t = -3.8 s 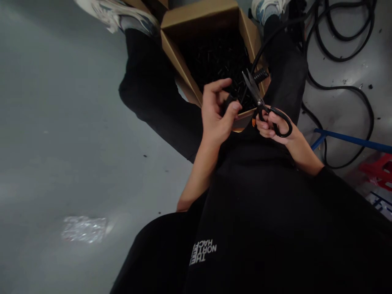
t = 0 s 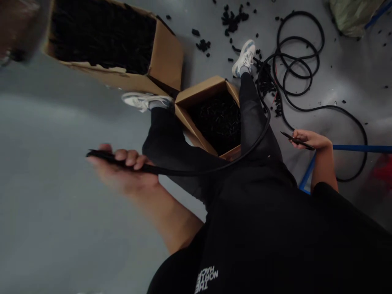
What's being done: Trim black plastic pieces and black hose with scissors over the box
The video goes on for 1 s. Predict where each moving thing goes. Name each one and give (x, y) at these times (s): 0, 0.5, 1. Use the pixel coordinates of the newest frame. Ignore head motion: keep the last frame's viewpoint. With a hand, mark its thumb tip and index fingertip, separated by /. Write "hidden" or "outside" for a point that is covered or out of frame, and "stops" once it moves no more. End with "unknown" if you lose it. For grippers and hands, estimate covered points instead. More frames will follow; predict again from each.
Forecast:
black scissors: (296, 140) (248, 136) (238, 138)
long black hose: (268, 118) (260, 150) (250, 156)
left hand: (160, 132)/(171, 128) (183, 133)/(195, 125) (193, 133)/(195, 140)
right hand: (294, 147)/(294, 139) (248, 147)/(248, 137) (239, 150)/(235, 134)

